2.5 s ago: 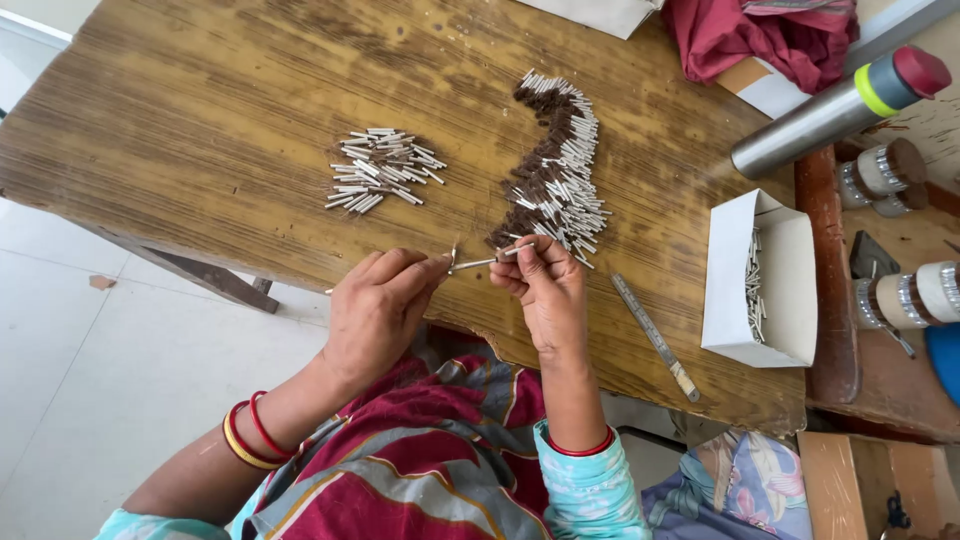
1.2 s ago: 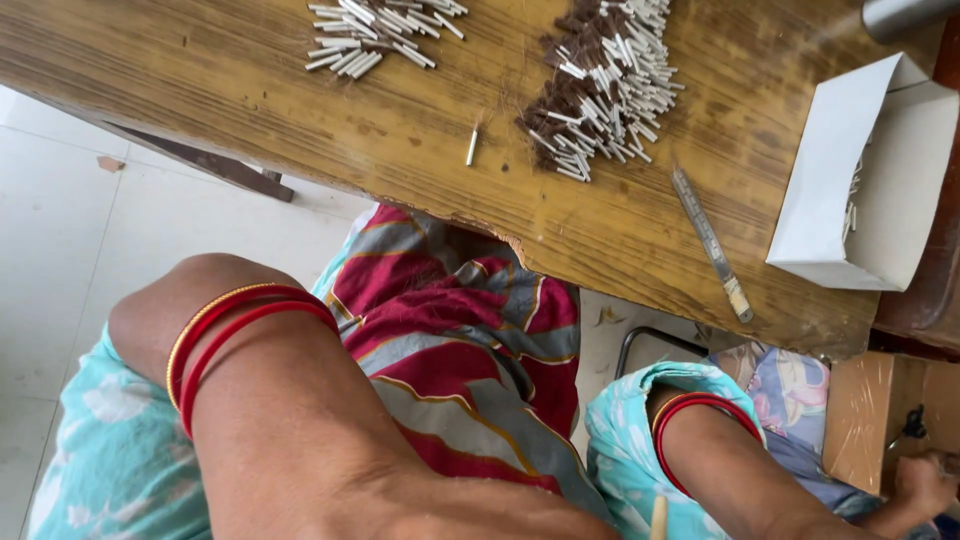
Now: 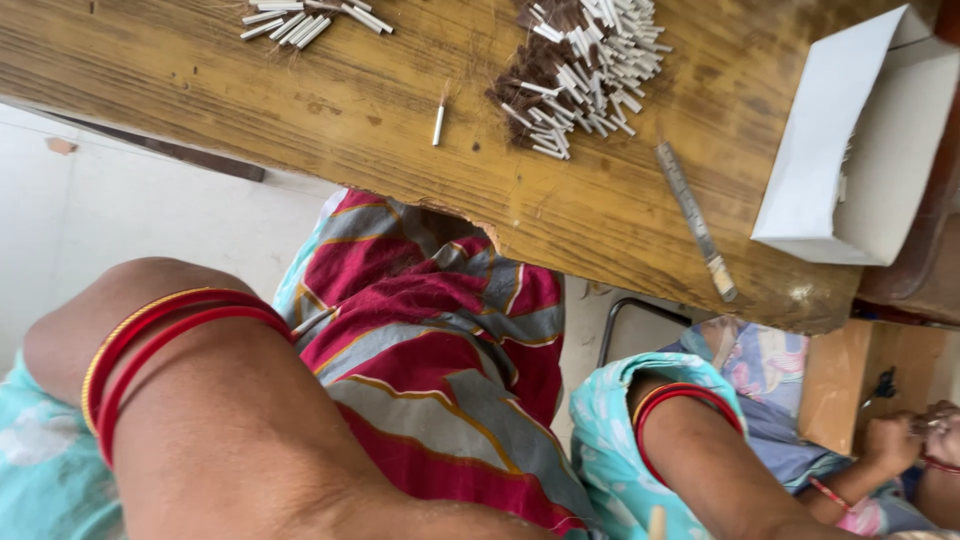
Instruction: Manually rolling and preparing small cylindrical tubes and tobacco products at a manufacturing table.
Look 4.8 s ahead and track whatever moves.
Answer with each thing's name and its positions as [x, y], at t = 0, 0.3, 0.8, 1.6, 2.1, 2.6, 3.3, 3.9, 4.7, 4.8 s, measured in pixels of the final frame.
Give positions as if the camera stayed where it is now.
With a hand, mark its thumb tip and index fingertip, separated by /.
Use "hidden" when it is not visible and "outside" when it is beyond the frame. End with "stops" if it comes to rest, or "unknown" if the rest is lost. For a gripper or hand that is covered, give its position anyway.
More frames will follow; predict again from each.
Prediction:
thin pale rolling stick: [657, 523] [320, 484] [426, 224] [420, 207] [414, 213] [403, 196] [402, 206] [359, 198] [396, 231] [398, 230]
small white tube with brown tuft: hidden [587, 278] [528, 191] [478, 217] [472, 227] [537, 147] hidden hidden hidden hidden
small white tube with brown tuft: [438, 125] [438, 125] [438, 125] [438, 125] [438, 125] [392, 211] [438, 234] [448, 221] [498, 215] [495, 221]
left hand: outside [491, 502]/[550, 355] [423, 246]/[436, 212] [446, 240]/[457, 235] [449, 245]/[460, 248] [398, 205]/[424, 189] [425, 217]/[425, 200] [380, 211]/[387, 172] [399, 249]/[413, 219] [402, 248]/[416, 218]
right hand: [883, 460]/[901, 442] [592, 275]/[598, 269] [545, 191]/[537, 184] [476, 221]/[476, 214] [507, 211]/[495, 210] [543, 155]/[546, 131] [451, 220]/[448, 192] [471, 204]/[466, 194] [516, 199]/[508, 188] [505, 201]/[494, 194]

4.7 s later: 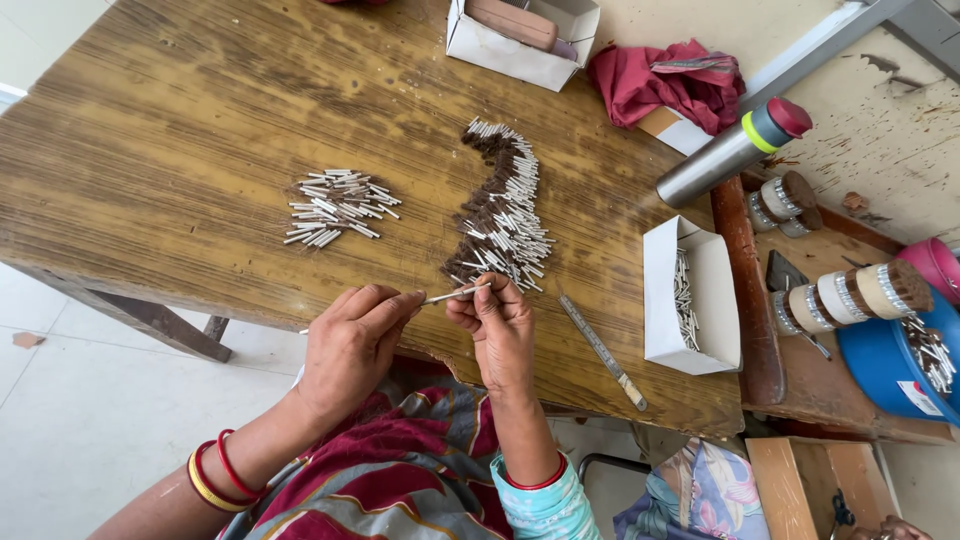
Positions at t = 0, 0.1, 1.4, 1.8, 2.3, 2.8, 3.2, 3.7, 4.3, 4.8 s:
thin pale rolling stick: [408, 305] [409, 304] [271, 262] [393, 275] [387, 278] [402, 294] [408, 301] [412, 288] [408, 242] [414, 272]
small white tube with brown tuft: [474, 288] [473, 288] [488, 258] hidden hidden hidden hidden hidden hidden hidden
small white tube with brown tuft: hidden hidden hidden [446, 263] [434, 280] [472, 277] [470, 283] [457, 290] [494, 249] hidden
small white tube with brown tuft: hidden hidden hidden hidden [423, 263] [423, 263] [423, 263] hidden hidden [443, 273]
left hand: [409, 318]/[419, 295] [411, 317]/[422, 295] [326, 246]/[316, 230] [401, 275]/[411, 258] [395, 289]/[408, 241] [411, 304]/[416, 280] [417, 306]/[417, 292] [440, 303]/[440, 308] [404, 252]/[406, 247] [426, 280]/[437, 241]
right hand: [483, 290]/[477, 283] [476, 289]/[468, 286] [493, 264]/[488, 250] [447, 283]/[450, 265] [437, 281]/[436, 272] [490, 273]/[483, 270] [483, 281]/[483, 276] [479, 282]/[471, 279] [496, 256]/[497, 240] [450, 272]/[450, 264]

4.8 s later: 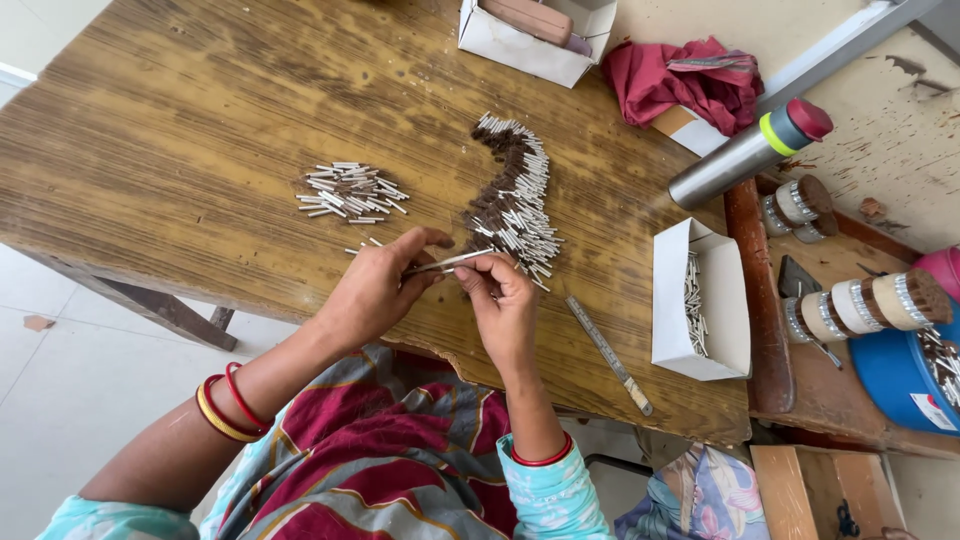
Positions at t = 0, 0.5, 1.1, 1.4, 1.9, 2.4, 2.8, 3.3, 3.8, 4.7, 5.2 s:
thin pale rolling stick: [423, 268] [416, 265] [428, 287] [432, 298] [425, 290] [415, 238] [424, 262] [411, 296] [414, 297] [401, 297] [420, 301]
small white tube with brown tuft: [451, 270] [466, 291] [494, 275] [478, 288] [464, 293] [503, 244] hidden hidden hidden hidden hidden
small white tube with brown tuft: [424, 244] [424, 244] [424, 244] [424, 244] [424, 244] [439, 266] [450, 282] [482, 279] [474, 290] [506, 256] hidden
small white tube with brown tuft: hidden hidden hidden hidden hidden hidden hidden hidden hidden [411, 270] [442, 306]
left hand: [434, 277]/[447, 238] [412, 275]/[422, 250] [431, 301]/[441, 279] [437, 304]/[435, 293] [451, 309]/[452, 313] [411, 245]/[412, 241] [444, 281]/[437, 298] [416, 310]/[420, 289] [428, 307]/[424, 294] [398, 303]/[421, 285] [425, 310]/[428, 280]
right hand: [459, 270]/[459, 262] [476, 287]/[471, 282] [507, 275]/[500, 273] [491, 286]/[489, 279] [490, 282]/[480, 282] [508, 260]/[512, 239] [466, 281]/[466, 273] [495, 278]/[490, 274] [481, 289]/[478, 284] [505, 261]/[507, 247] [444, 313]/[446, 304]

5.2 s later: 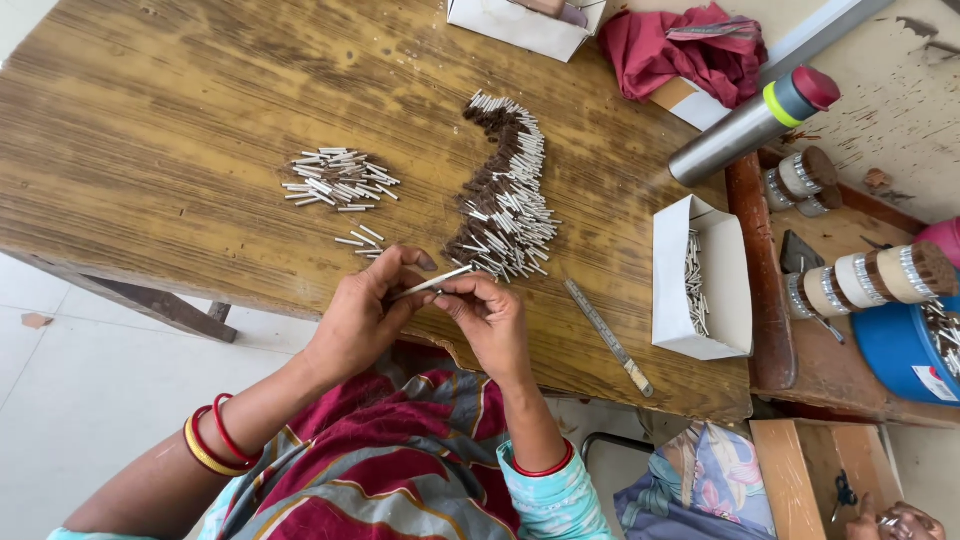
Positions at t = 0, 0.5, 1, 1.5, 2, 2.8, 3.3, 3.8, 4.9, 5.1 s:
thin pale rolling stick: [415, 288] [399, 281] [405, 283] [409, 277] [409, 281] [372, 238] [407, 272] [403, 280] stops
small white tube with brown tuft: [438, 293] [472, 265] [481, 264] [447, 285] [449, 284] [473, 250] hidden hidden hidden hidden
small white tube with brown tuft: hidden hidden hidden hidden hidden hidden [430, 277] [478, 264] [446, 284] [453, 280]
left hand: [421, 297]/[423, 267] [394, 294]/[405, 272] [399, 301]/[412, 273] [427, 301]/[428, 292] [432, 302]/[434, 302] [365, 241]/[376, 231] [410, 284]/[415, 243] [399, 297]/[412, 270] [429, 298]/[427, 299] [432, 297]/[428, 295]
right hand: [440, 300]/[442, 290] [476, 270]/[466, 265] [491, 267]/[482, 260] [457, 284]/[453, 281] [472, 275]/[465, 271] [479, 253]/[478, 235] [435, 282]/[434, 275] [495, 261]/[487, 261] [466, 275]/[459, 274] [460, 281]/[454, 268]

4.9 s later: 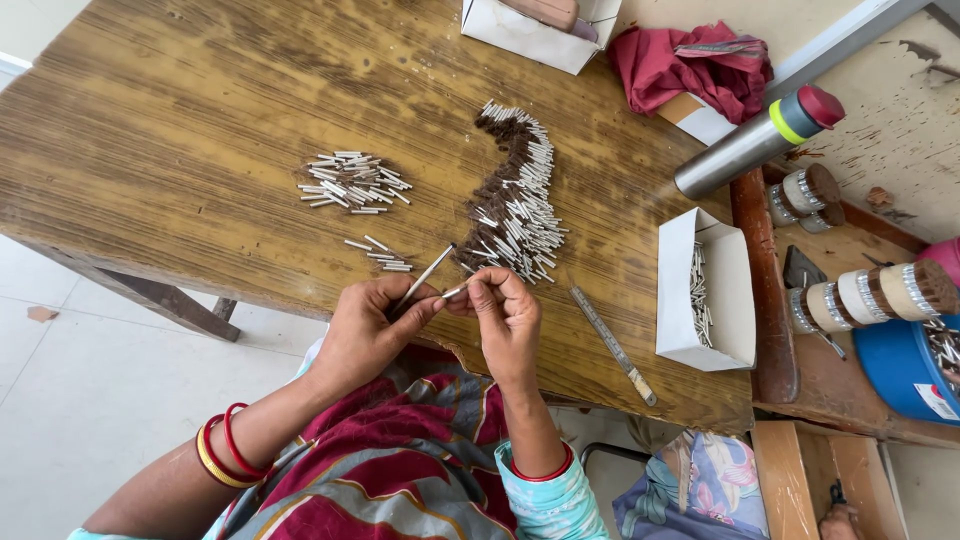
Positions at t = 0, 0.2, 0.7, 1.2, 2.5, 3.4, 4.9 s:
thin pale rolling stick: [415, 285] [417, 288] [423, 339] [377, 234] [405, 295] [416, 288] [406, 284]
small white tube with brown tuft: [453, 293] [460, 289] [518, 245] hidden hidden hidden hidden
small white tube with brown tuft: hidden hidden hidden [396, 248] [396, 248] [396, 248] [460, 299]
left hand: [436, 307]/[434, 307] [439, 305]/[435, 303] [410, 340]/[422, 327] [384, 239]/[380, 230] [401, 310]/[412, 288] [442, 308]/[450, 314] [443, 295]/[445, 300]
right hand: [473, 284]/[466, 283] [467, 290]/[462, 277] [518, 251]/[521, 237] [492, 269]/[491, 254] [491, 279]/[482, 278] [473, 292]/[465, 290] [457, 303]/[463, 294]

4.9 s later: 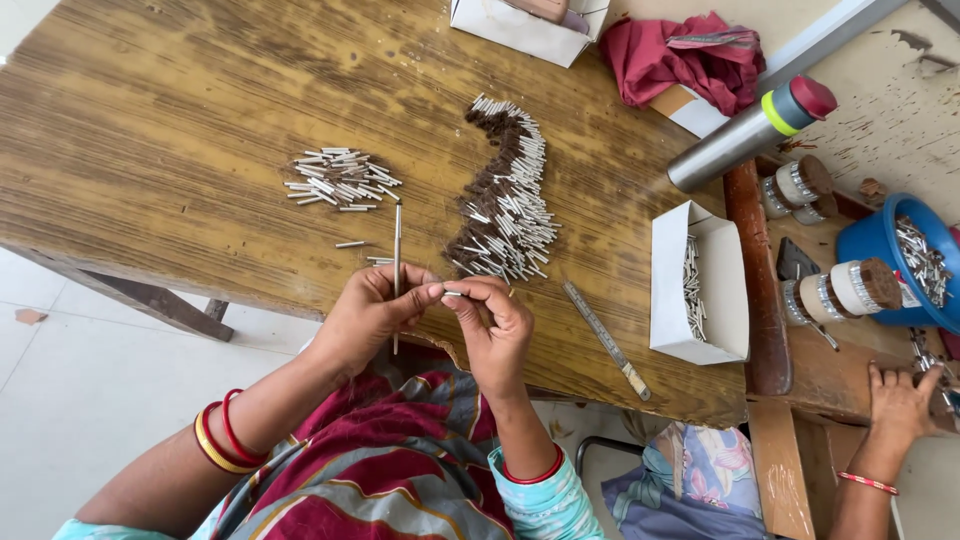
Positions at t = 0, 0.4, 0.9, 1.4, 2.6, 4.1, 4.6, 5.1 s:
thin pale rolling stick: [398, 279] [404, 271] [409, 288] [408, 279] [403, 254] [404, 276] [408, 282] [402, 251]
small white tube with brown tuft: [451, 294] [438, 304] [466, 277] [447, 291] hidden hidden hidden hidden
small white tube with brown tuft: hidden hidden hidden hidden [416, 259] [444, 285] [462, 276] [464, 278]
left hand: [434, 290]/[437, 295] [404, 280]/[411, 260] [405, 308]/[420, 281] [432, 302]/[439, 306] [417, 265]/[417, 232] [427, 298]/[430, 302] [420, 296]/[414, 286] [415, 260]/[418, 237]
right hand: [448, 298]/[454, 289] [434, 302]/[433, 297] [484, 274]/[475, 273] [461, 288]/[457, 279] [451, 276]/[450, 254] [460, 282]/[454, 277] [470, 274]/[461, 270] [462, 281]/[463, 264]

